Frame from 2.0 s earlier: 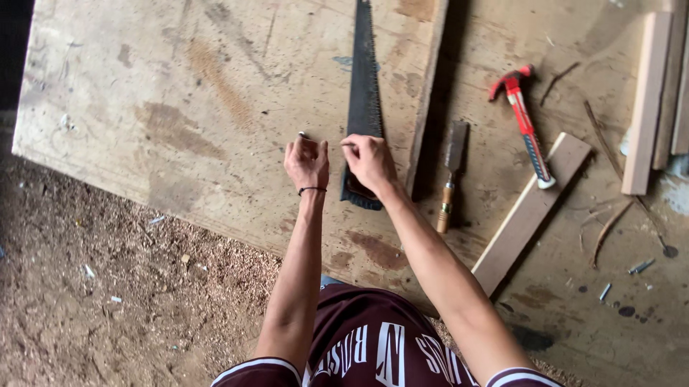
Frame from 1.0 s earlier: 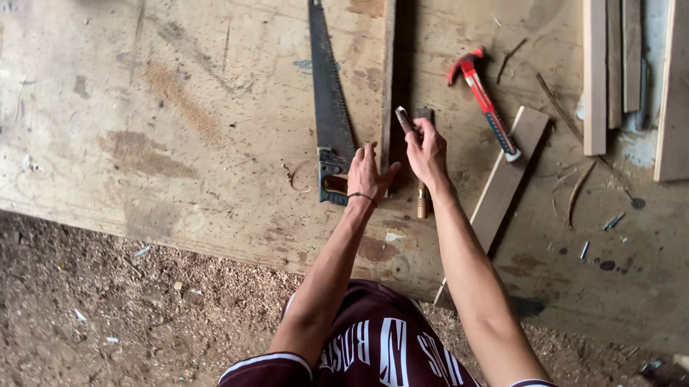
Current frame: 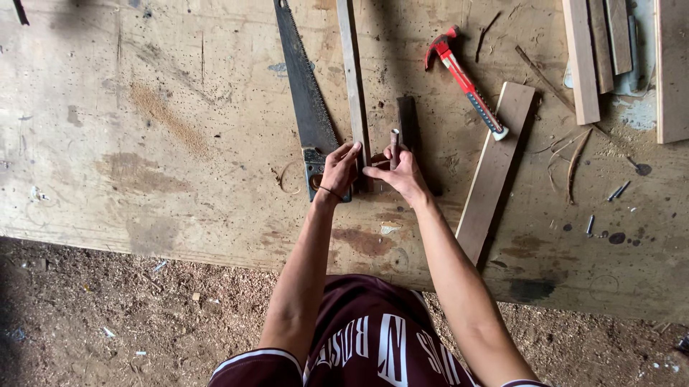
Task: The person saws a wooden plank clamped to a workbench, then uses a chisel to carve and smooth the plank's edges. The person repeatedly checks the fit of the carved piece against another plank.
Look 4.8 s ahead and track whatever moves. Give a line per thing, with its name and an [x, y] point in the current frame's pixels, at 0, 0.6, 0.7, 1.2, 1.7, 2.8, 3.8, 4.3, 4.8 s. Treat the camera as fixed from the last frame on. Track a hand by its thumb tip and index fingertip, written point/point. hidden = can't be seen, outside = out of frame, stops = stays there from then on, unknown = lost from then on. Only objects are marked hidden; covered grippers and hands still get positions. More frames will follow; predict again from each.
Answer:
long narrow wooden strip: [351, 65] [351, 74] [359, 82] [342, 99] [293, 70] [208, 126] [179, 120] stops
small brown sandpaper roll: [394, 147] [394, 147] [396, 150] [379, 131] [321, 127] [182, 151] [181, 89] [164, 84] [153, 109]
left hand: [356, 144]/[364, 147] [371, 162]/[363, 154] [381, 170]/[373, 164] [365, 175]/[349, 165] [286, 158]/[276, 156] [172, 202]/[166, 193] [159, 145]/[145, 135] [161, 144]/[150, 133] [162, 145]/[151, 131]
right hand: [366, 171]/[388, 159] [389, 149]/[401, 133] [392, 147]/[408, 135] [378, 135]/[379, 126] [320, 130]/[325, 117] [186, 152]/[188, 139] [190, 92]/[180, 81] [162, 80]/[170, 71] [155, 106]/[161, 103]

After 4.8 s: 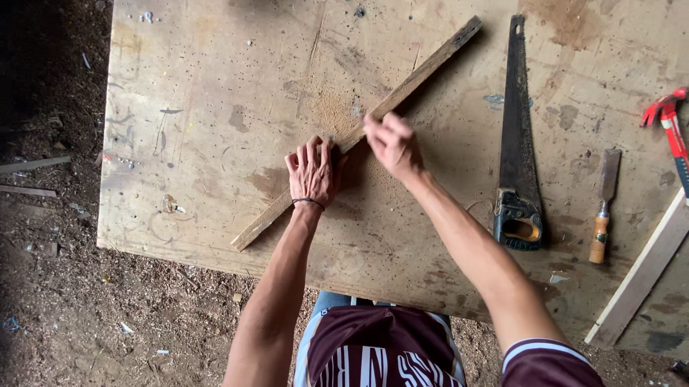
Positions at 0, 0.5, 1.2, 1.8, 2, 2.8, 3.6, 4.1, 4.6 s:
small brown sandpaper roll: [375, 127] [350, 149] [349, 149] [406, 96] [343, 144] [361, 132] [359, 140] [361, 135] [389, 112]
left hand: [344, 159]/[325, 140] [345, 158]/[324, 124] [347, 158]/[323, 124] [346, 157]/[323, 124] [344, 157]/[324, 122] [347, 156]/[323, 123] [345, 154]/[322, 121] [345, 154]/[323, 121] [350, 148]/[328, 115]
right hand: [372, 122]/[374, 118] [344, 146]/[348, 142] [349, 146]/[350, 147] [395, 91]/[397, 96] [345, 143]/[349, 145] [353, 126]/[361, 139] [354, 137]/[358, 149] [358, 135]/[359, 135] [384, 108]/[383, 109]

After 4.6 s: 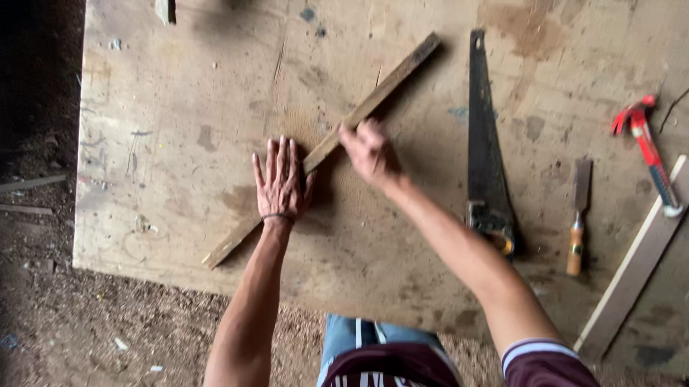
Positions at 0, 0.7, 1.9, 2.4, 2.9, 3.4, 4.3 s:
small brown sandpaper roll: [350, 134] [404, 63] [401, 91] [390, 83] [409, 59] [432, 34] [429, 35]
left hand: [313, 172]/[289, 140] [354, 155]/[324, 117] [347, 139]/[328, 114] [345, 133]/[324, 107] stops
right hand: [344, 131]/[344, 132] [398, 60]/[398, 68] [393, 93]/[396, 78] [389, 84]/[388, 69] [406, 61]/[403, 58] [428, 36]/[428, 30] [430, 37]/[432, 28]

